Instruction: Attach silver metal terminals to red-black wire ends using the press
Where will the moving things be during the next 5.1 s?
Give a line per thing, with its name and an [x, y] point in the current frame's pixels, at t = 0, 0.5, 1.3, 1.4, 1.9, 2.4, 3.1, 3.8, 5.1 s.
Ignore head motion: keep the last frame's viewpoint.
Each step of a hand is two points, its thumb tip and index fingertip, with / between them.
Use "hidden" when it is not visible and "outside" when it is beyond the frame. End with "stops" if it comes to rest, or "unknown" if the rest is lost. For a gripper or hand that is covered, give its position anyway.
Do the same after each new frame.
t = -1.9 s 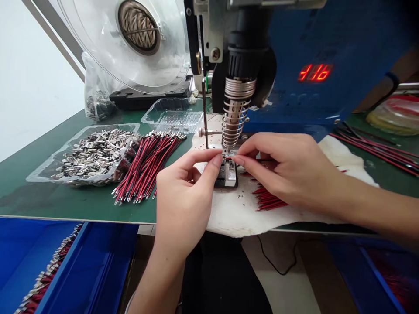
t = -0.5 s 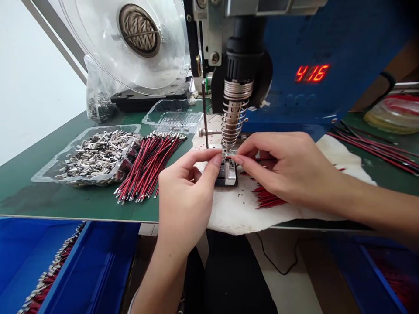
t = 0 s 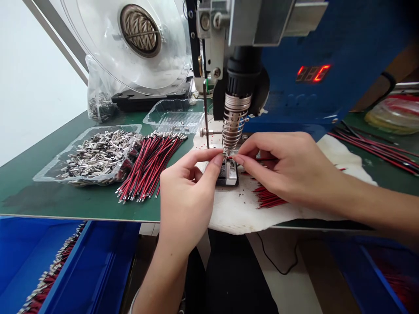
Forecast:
left hand: [223, 156]/[223, 158] [223, 155]/[222, 156] [224, 155]/[222, 156] [224, 156]/[224, 157] [223, 153]/[221, 153] [222, 153]/[221, 158] [225, 155]/[224, 162] [224, 156]/[221, 161] [209, 149]/[217, 176]
right hand: [235, 156]/[241, 166] [236, 156]/[241, 166] [236, 156]/[240, 166] [236, 156]/[241, 167] [236, 156]/[239, 166] [240, 158]/[239, 162] [243, 157]/[237, 164] stops

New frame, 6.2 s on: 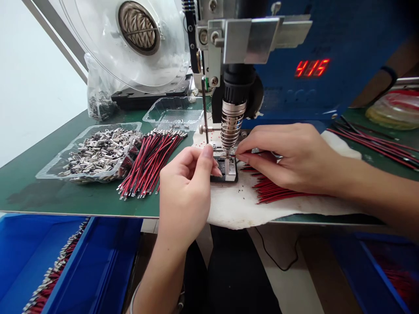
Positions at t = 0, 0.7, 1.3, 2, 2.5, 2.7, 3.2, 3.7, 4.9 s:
red-black wire: [258, 153] [256, 155] [249, 161] [247, 181] [163, 163] [153, 151] [131, 127] hidden hidden
silver metal terminal: [223, 154] [223, 154] [222, 160] [211, 166] [157, 121] [154, 118] [130, 108] hidden hidden
red-black wire: hidden hidden hidden hidden hidden hidden hidden [272, 164] [257, 154]
left hand: [210, 146]/[217, 172] [210, 146]/[216, 172] [210, 150]/[223, 178] [265, 191]/[276, 219] [171, 175]/[174, 191] [153, 165]/[151, 170] [138, 135]/[124, 151] [109, 137]/[89, 151] unknown
right hand: [241, 154]/[237, 161] [241, 154]/[238, 162] [246, 159]/[255, 170] [249, 178]/[248, 189] [271, 166]/[273, 173] [271, 170]/[271, 177] [267, 175]/[272, 181] [262, 173]/[265, 183] [235, 155]/[236, 161]

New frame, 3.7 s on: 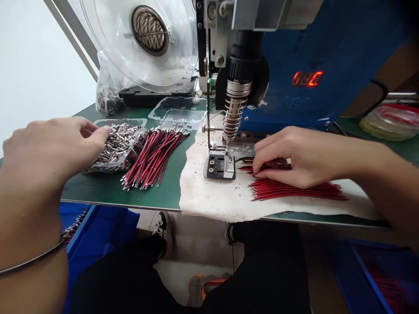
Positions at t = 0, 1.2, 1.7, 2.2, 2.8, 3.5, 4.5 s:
red-black wire: [268, 164] [254, 153] [254, 154] [257, 153] stops
silver metal terminal: hidden hidden [210, 135] [217, 146] [220, 147] [222, 148] [226, 148]
right hand: [258, 172]/[261, 182] [234, 154]/[235, 160] [229, 154]/[235, 164] [235, 152]/[235, 161] stops

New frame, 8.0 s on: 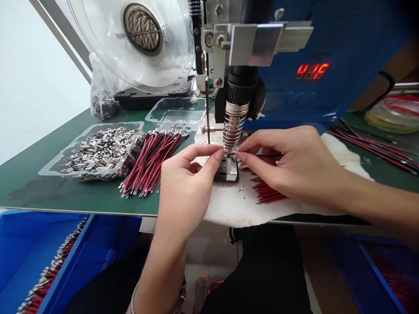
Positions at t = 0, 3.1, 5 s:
left hand: [226, 150]/[223, 156] [116, 142]/[90, 154] [199, 125]/[195, 134]

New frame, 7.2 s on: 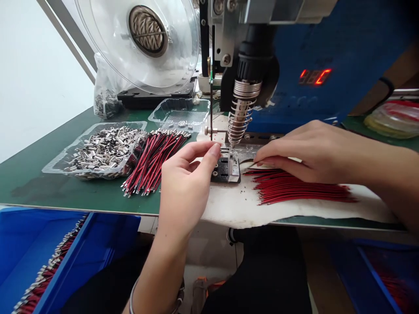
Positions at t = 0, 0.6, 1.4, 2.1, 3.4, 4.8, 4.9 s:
red-black wire: [258, 163] [248, 163] [247, 162] [250, 155] [259, 155] stops
silver metal terminal: [221, 146] [223, 146] [224, 148] [230, 149] [231, 152] stops
left hand: [225, 142]/[221, 149] [227, 145]/[222, 150] [226, 147]/[217, 148] [231, 146]/[224, 153] [233, 151]/[226, 155] [228, 150]/[225, 156] [229, 150]/[225, 156]
right hand: [264, 160]/[252, 167] [258, 163]/[240, 168] [251, 164]/[246, 167] [250, 153]/[250, 162] [241, 156]/[244, 161] [236, 153]/[246, 162] [235, 153]/[246, 163]

